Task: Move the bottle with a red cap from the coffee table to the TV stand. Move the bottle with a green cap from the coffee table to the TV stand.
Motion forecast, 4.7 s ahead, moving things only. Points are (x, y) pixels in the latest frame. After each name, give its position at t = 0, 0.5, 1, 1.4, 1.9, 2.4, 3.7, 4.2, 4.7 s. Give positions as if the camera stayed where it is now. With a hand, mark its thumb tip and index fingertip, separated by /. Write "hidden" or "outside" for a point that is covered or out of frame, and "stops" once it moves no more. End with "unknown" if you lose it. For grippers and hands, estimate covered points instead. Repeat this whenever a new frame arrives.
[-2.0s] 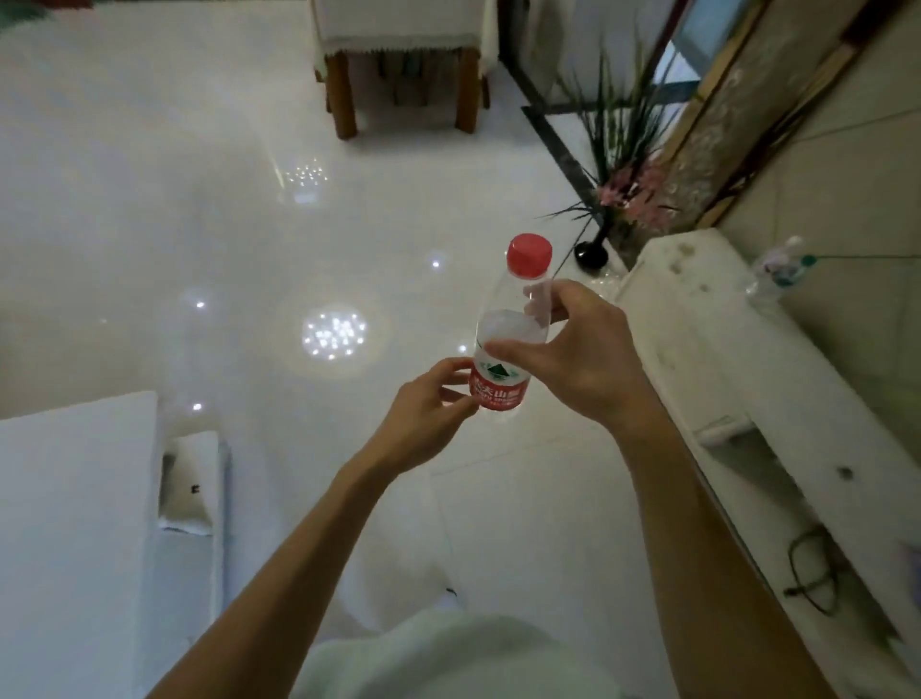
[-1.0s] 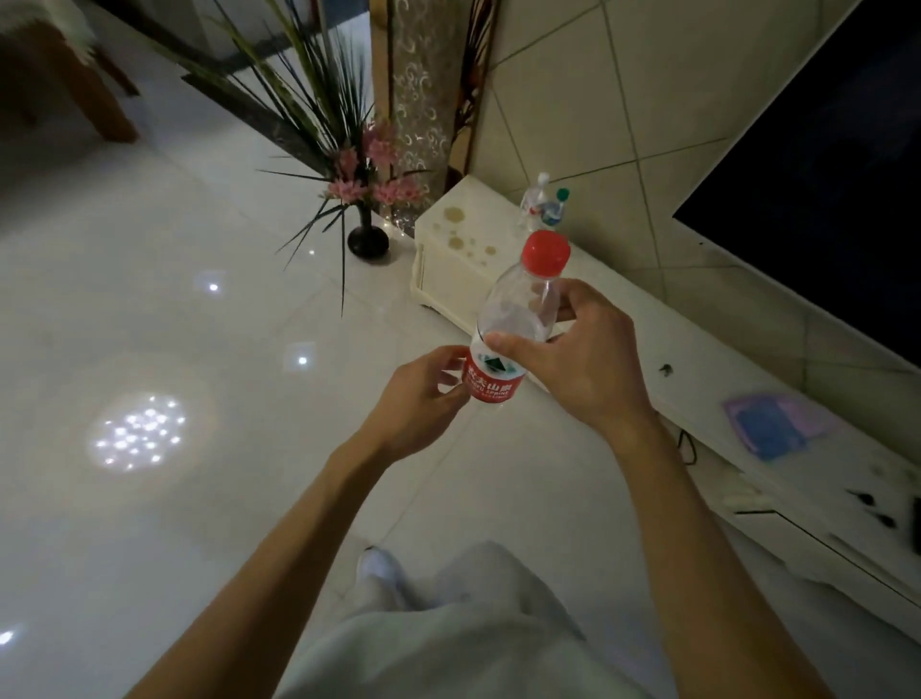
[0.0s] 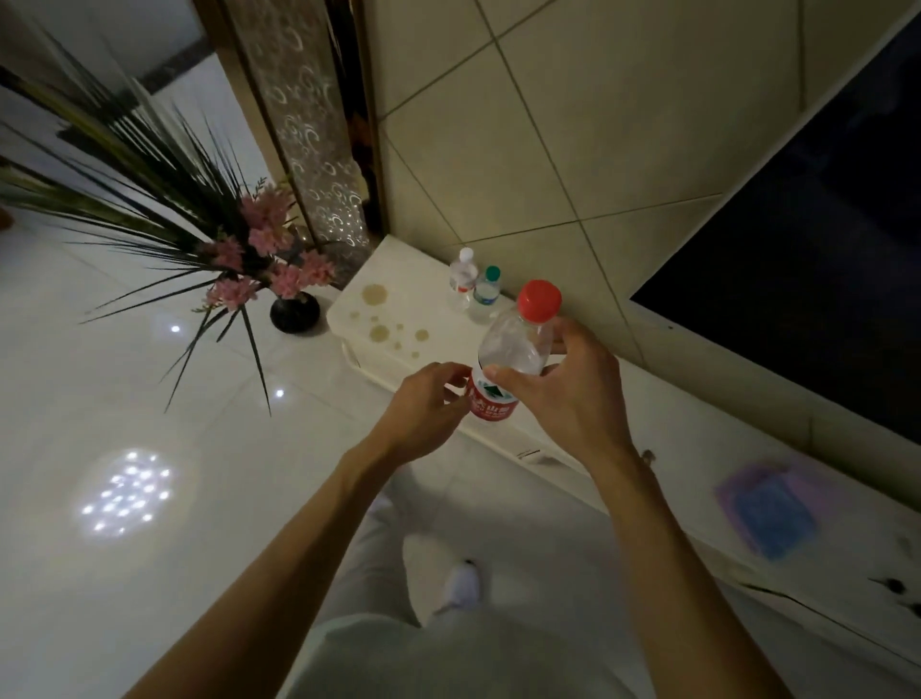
red-capped water bottle with red label: (512, 353) (453, 273) (444, 281) (444, 287) (445, 280) (434, 250) hidden hidden hidden
left hand: (472, 388)/(475, 369) (433, 298)/(435, 293) (429, 311)/(429, 304) (435, 311)/(435, 304) (434, 305)/(438, 301) (396, 245)/(404, 250) outside outside unknown
right hand: (485, 364)/(528, 323) (432, 268)/(466, 251) (430, 285)/(454, 277) (433, 294)/(458, 282) (434, 288)/(461, 280) (468, 270)/(482, 259) outside outside unknown

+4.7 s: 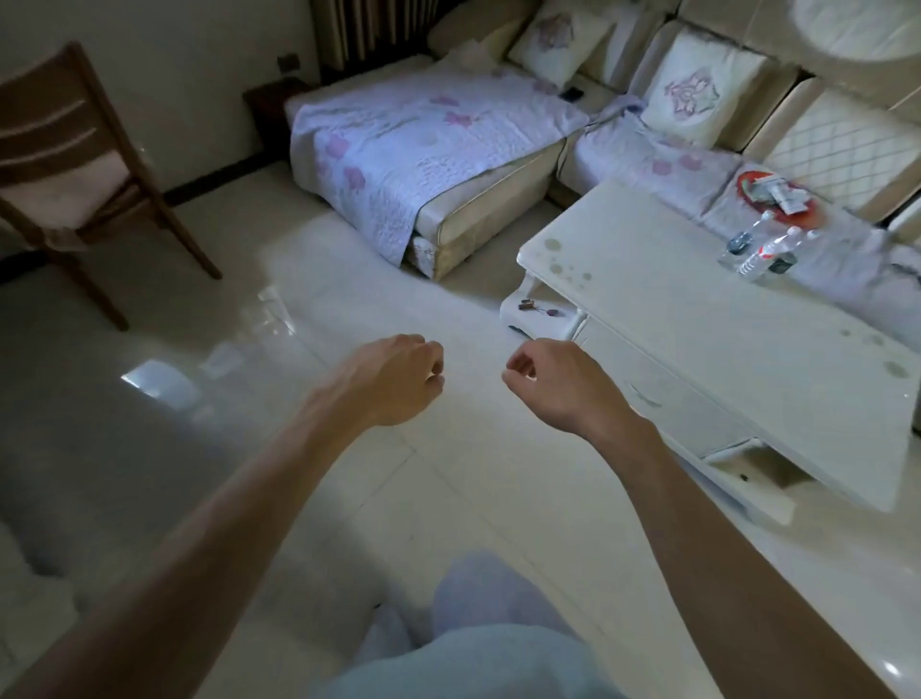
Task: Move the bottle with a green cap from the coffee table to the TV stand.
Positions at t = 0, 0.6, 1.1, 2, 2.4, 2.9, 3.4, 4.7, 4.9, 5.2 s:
left hand: (441, 367)/(437, 366) (519, 220)/(510, 225) (521, 144)/(517, 152) (556, 48)/(552, 59) (587, 35)/(585, 44) (607, 21)/(602, 29) (645, 20)/(642, 28) (737, 150)/(736, 157) (723, 176)/(727, 184) (705, 189)/(708, 195)
right hand: (510, 370)/(510, 372) (556, 226)/(555, 235) (550, 160)/(550, 172) (587, 57)/(585, 66) (611, 50)/(609, 59) (629, 36)/(628, 46) (662, 37)/(660, 47) (742, 167)/(750, 182) (744, 199)/(754, 217) (748, 224)/(762, 237)

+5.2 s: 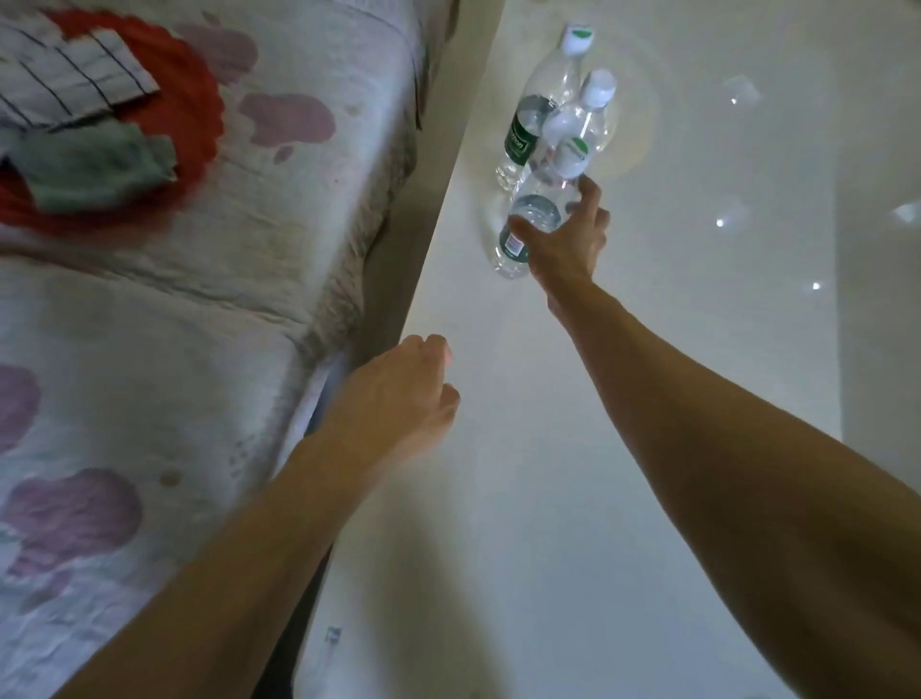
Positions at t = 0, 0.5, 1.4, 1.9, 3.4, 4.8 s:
green-label water bottle with green-and-white cap: (537, 210) (597, 364) hidden hidden hidden outside
left hand: (446, 377)/(442, 357) (472, 468)/(475, 442) unknown
right hand: (509, 219)/(573, 181) (581, 372)/(649, 334) unknown

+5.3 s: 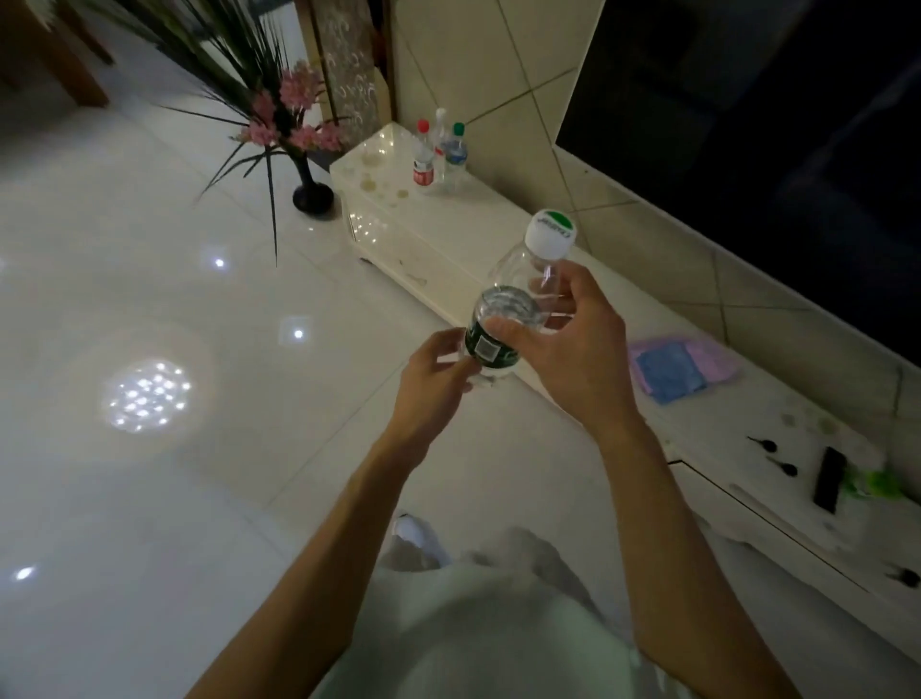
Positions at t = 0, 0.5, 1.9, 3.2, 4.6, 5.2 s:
green-label water bottle with green-and-white cap: (512, 303) (474, 196) (468, 167) (453, 211) (451, 190) (451, 190)
left hand: (480, 354)/(469, 330) (472, 205)/(460, 194) (427, 97)/(426, 111) (424, 178)/(427, 178) (318, 84)/(311, 94) (140, 362)/(129, 377)
right hand: (489, 319)/(538, 261) (492, 142)/(513, 104) (428, 66)/(458, 76) (428, 159)/(453, 154) (335, 56)/(341, 70) (143, 336)/(151, 340)

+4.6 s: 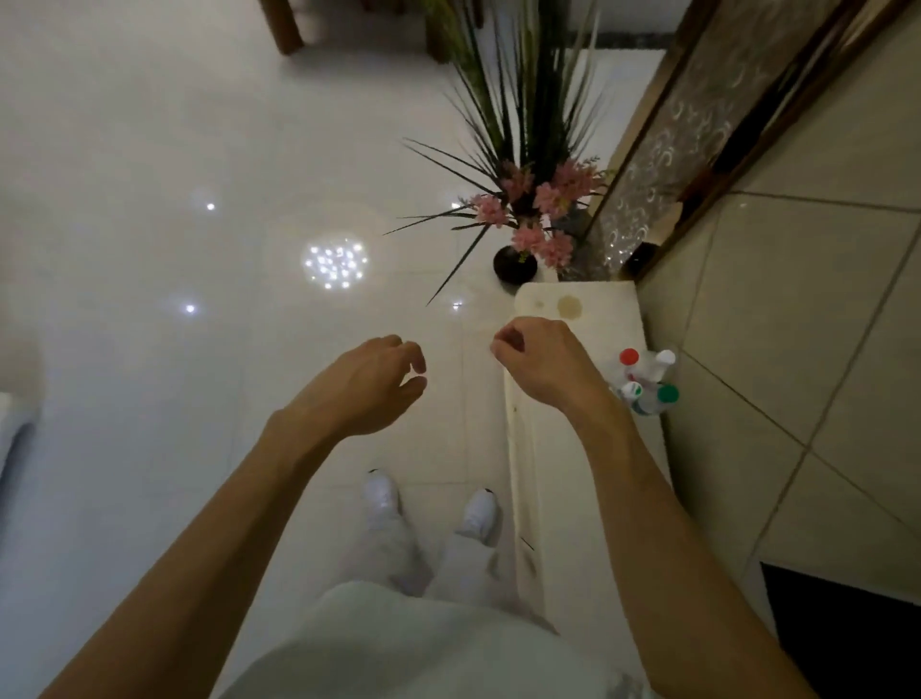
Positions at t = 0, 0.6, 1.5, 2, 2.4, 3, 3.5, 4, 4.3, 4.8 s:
left hand: (426, 375)/(424, 363) outside outside outside outside outside outside outside outside outside
right hand: (494, 339)/(496, 348) outside outside outside outside outside outside outside outside outside

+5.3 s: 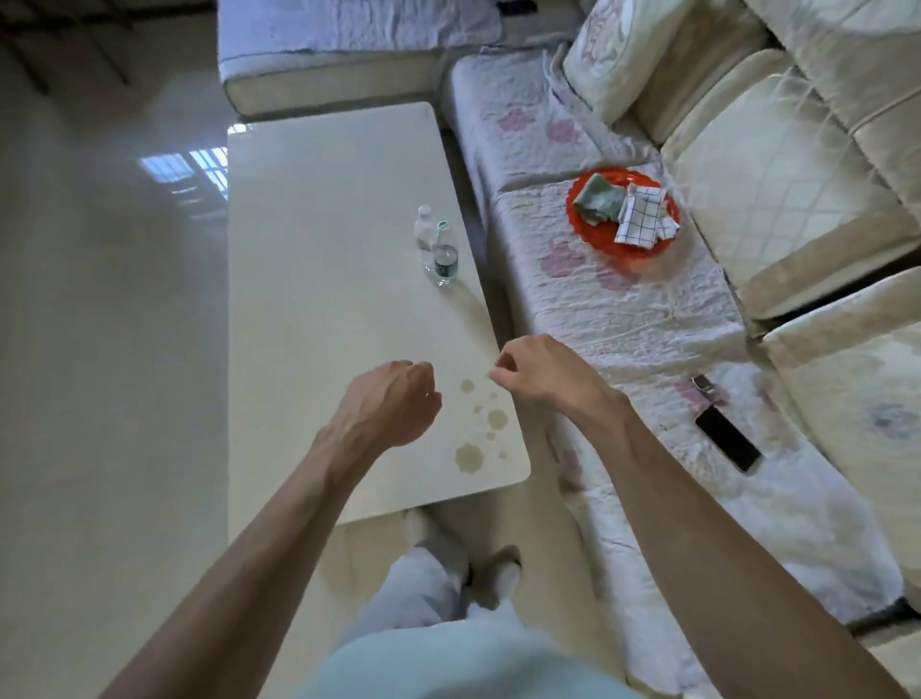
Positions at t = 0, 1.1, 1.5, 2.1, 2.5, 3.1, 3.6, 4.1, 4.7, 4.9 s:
green-label water bottle with green-and-white cap: (445, 255) (445, 255) (445, 252) (447, 262) (452, 301) (397, 331) (317, 335) (332, 392) (139, 535) outside
left hand: (433, 380)/(423, 388) (452, 282)/(449, 290) (452, 314)/(453, 323) (461, 317)/(463, 325) (442, 330)/(446, 335) (376, 379)/(381, 379) (301, 393)/(306, 384) (339, 484)/(343, 463) (197, 652)/(186, 616) outside
right hand: (498, 369)/(506, 381) (469, 270)/(467, 263) (435, 259)/(454, 233) (435, 268)/(451, 250) (442, 309)/(454, 287) (376, 344)/(395, 313) (284, 366)/(300, 302) (308, 439)/(301, 345) (57, 689)/(39, 536) outside

